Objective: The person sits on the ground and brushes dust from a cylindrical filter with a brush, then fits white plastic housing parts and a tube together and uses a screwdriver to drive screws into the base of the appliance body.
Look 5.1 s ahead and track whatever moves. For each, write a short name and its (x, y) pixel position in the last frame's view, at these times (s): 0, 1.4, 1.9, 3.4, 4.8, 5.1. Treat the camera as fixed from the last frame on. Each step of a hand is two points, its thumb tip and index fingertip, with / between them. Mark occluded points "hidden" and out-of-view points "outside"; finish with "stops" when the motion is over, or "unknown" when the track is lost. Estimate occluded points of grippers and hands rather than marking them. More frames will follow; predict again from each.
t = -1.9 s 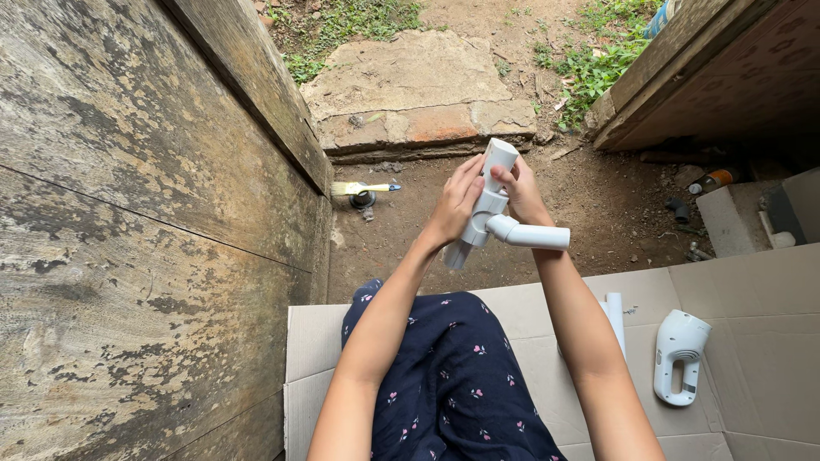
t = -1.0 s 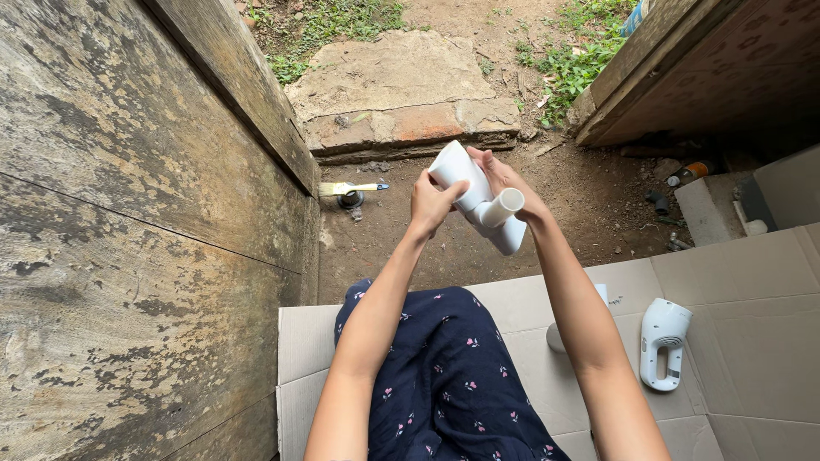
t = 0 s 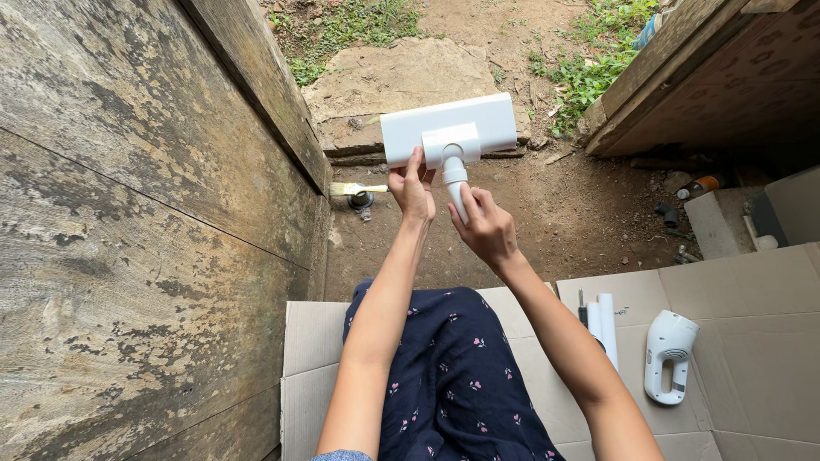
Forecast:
white vacuum floor nozzle: (448, 131) (490, 145) (487, 148) (506, 136) (480, 184) (480, 188)
left hand: (417, 152)/(410, 145) (464, 207)/(456, 191) (457, 202)/(454, 188) (465, 195)/(458, 184) (475, 199)/(471, 166) (470, 199)/(477, 167)
right hand: (452, 206)/(464, 184) (521, 172)/(528, 168) (513, 173)/(521, 169) (539, 164)/(536, 164) (477, 199)/(491, 166) (481, 201)/(487, 166)

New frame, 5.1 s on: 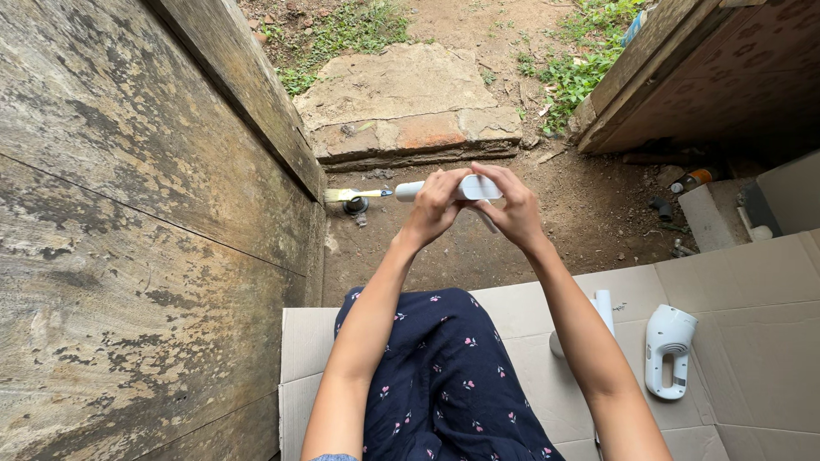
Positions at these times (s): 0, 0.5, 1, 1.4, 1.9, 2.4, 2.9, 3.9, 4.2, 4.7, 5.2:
white vacuum floor nozzle: (471, 190) (443, 186) (462, 181) (482, 184) (508, 230) (552, 264) (551, 290) (542, 287) (546, 261) (493, 213) (462, 205)
small metal screw: hidden hidden hidden hidden hidden hidden hidden hidden (600, 229) (531, 176) (479, 170)
left hand: (462, 200)/(467, 168) (437, 197)/(441, 171) (446, 195)/(443, 155) (450, 169)/(435, 164) (512, 203)/(510, 182) (565, 235)/(565, 223) (571, 263)/(570, 253) (560, 261)/(557, 251) (558, 233)/(555, 220) (489, 186)/(484, 167) (458, 179)/(449, 155)
right hand: (472, 202)/(477, 167) (479, 207)/(493, 163) (484, 203)/(490, 182) (495, 215)/(500, 203) (537, 197)/(547, 183) (623, 271)/(623, 269) (615, 313)/(619, 310) (616, 287)/(619, 282) (609, 220)/(608, 216) (537, 179)/(538, 172) (483, 173)/(483, 165)

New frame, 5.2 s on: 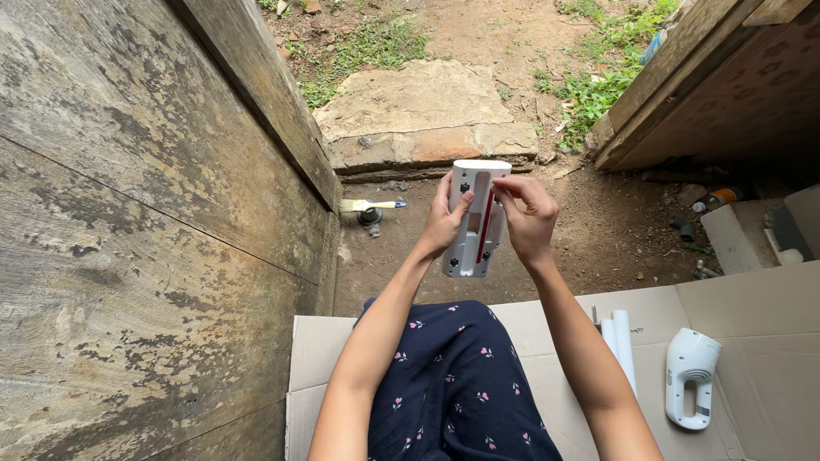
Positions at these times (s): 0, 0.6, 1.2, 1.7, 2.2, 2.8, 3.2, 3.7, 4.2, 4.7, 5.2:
white vacuum floor nozzle: (475, 219) (484, 221) (485, 231) (496, 218) (490, 217) (496, 218) (495, 220) (525, 247) (535, 293) (534, 304) (540, 272)
black-handled screwdriver: (596, 320) (596, 320) (596, 320) (596, 320) (596, 320) (596, 320) (596, 320) (596, 320) (596, 320) (596, 293) (596, 262)
left hand: (472, 192)/(464, 169) (472, 196)/(454, 165) (466, 190)/(459, 191) (468, 190)/(461, 175) (468, 191)/(459, 175) (464, 189)/(462, 177) (465, 189)/(461, 177) (491, 200)/(496, 201) (538, 247)/(540, 251) (540, 262)/(540, 264) (533, 229)/(535, 231)
right hand: (497, 188)/(498, 180) (502, 178)/(504, 174) (490, 187)/(490, 180) (484, 185)/(487, 177) (478, 186)/(474, 179) (478, 185)/(471, 176) (477, 187)/(477, 180) (564, 221)/(569, 218) (592, 317)/(596, 314) (582, 320)/(577, 321) (595, 235)/(602, 241)

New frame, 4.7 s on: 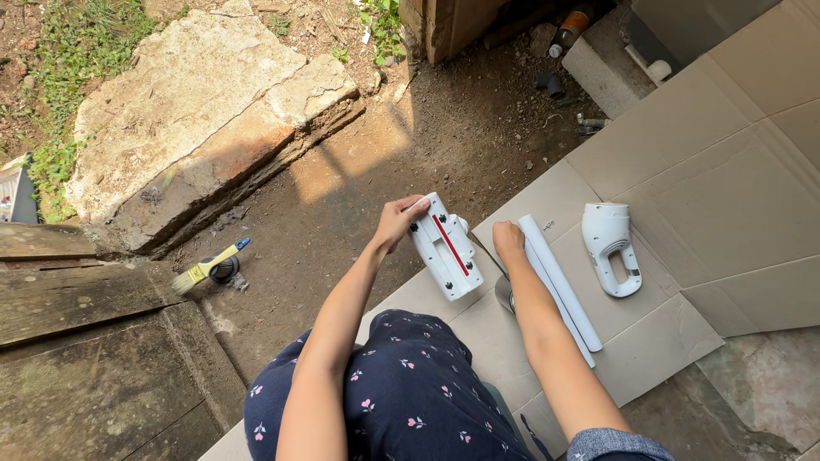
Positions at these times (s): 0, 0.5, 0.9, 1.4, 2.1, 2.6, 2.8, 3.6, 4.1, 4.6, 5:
white vacuum floor nozzle: (445, 246) (429, 219) (397, 204) (328, 219) (293, 239) (298, 233) (303, 231) (307, 233) (299, 239) (301, 249) (295, 246)
black-handled screwdriver: (486, 233) (465, 201) (356, 184) (175, 315) (139, 335) (138, 326) (126, 331) (115, 351) (100, 368) (137, 336) (75, 410)
left hand: (427, 202)/(431, 200) (396, 179)/(402, 175) (333, 176)/(343, 170) (254, 217)/(256, 201) (220, 240)/(225, 219) (228, 233)/(232, 214) (234, 228)/(234, 210) (232, 225)/(237, 206) (229, 231)/(229, 216) (226, 231)/(225, 210) (218, 235)/(219, 216)
right hand: (499, 227)/(497, 229) (461, 149)/(472, 149) (380, 173)/(356, 128) (277, 228)/(270, 207) (246, 251)/(235, 236) (250, 241)/(236, 232) (245, 236)/(233, 235) (232, 254)/(224, 238) (235, 271)/(205, 245) (209, 234)/(251, 219) (222, 277)/(200, 253)

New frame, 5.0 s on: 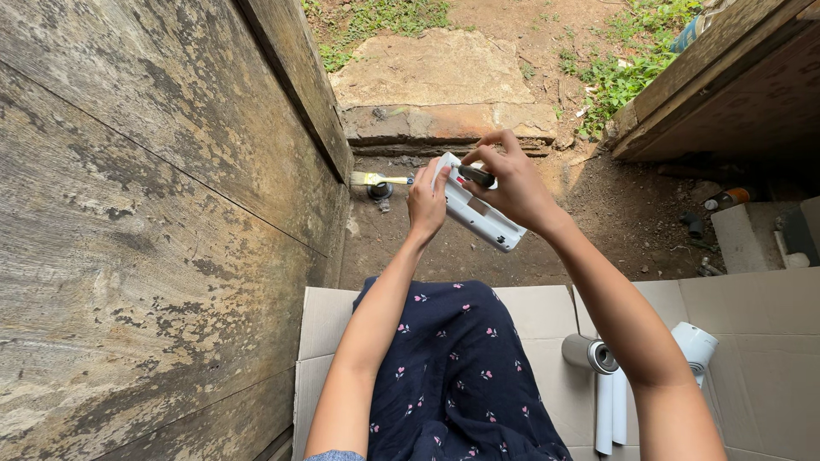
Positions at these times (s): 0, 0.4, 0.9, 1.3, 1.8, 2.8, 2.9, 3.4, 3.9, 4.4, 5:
white vacuum floor nozzle: (477, 206) (476, 202) (468, 200) (464, 197) (467, 197) (465, 195) (461, 192) (456, 186) stops
left hand: (445, 165)/(443, 157) (443, 166)/(442, 159) (441, 168)/(433, 152) (442, 167)/(431, 148) (446, 168)/(438, 148) (444, 166)/(436, 146) (443, 166)/(435, 145) (438, 164)/(430, 143) (438, 162)/(428, 140) (439, 164)/(429, 142) (445, 164)/(438, 142)
right hand: (466, 184)/(468, 163) (466, 160)/(488, 166) (473, 182)/(484, 172) (471, 168)/(491, 176) (473, 173)/(488, 177) (471, 165)/(476, 181) (463, 165)/(478, 171) (467, 172)/(483, 175) (466, 193)/(479, 174) (472, 174)/(481, 177) (482, 183)/(483, 175)

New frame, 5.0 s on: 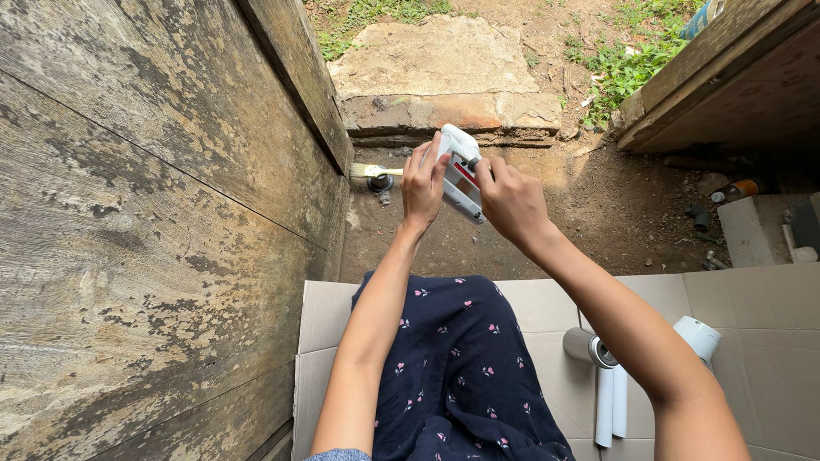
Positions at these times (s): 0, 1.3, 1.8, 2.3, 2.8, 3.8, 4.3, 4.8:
white vacuum floor nozzle: (459, 179) (464, 188) (487, 216) (467, 200) (464, 198) (454, 200) stops
black-handled screwdriver: (473, 164) (473, 162) (482, 156) (505, 143) (504, 148) (493, 155) stops
left hand: (448, 157)/(440, 134) (443, 156)/(435, 138) (458, 154)/(459, 147) (458, 158)/(448, 127) (462, 160)/(454, 125) (448, 162)/(448, 127) (458, 159)/(456, 127) (449, 157)/(445, 126)
right hand: (485, 176)/(486, 168) (478, 154)/(476, 170) (464, 192)/(481, 176) (463, 180)/(489, 148) (505, 149)/(520, 147) (495, 150)/(507, 162) (496, 165)/(503, 161) (489, 152)/(498, 153)

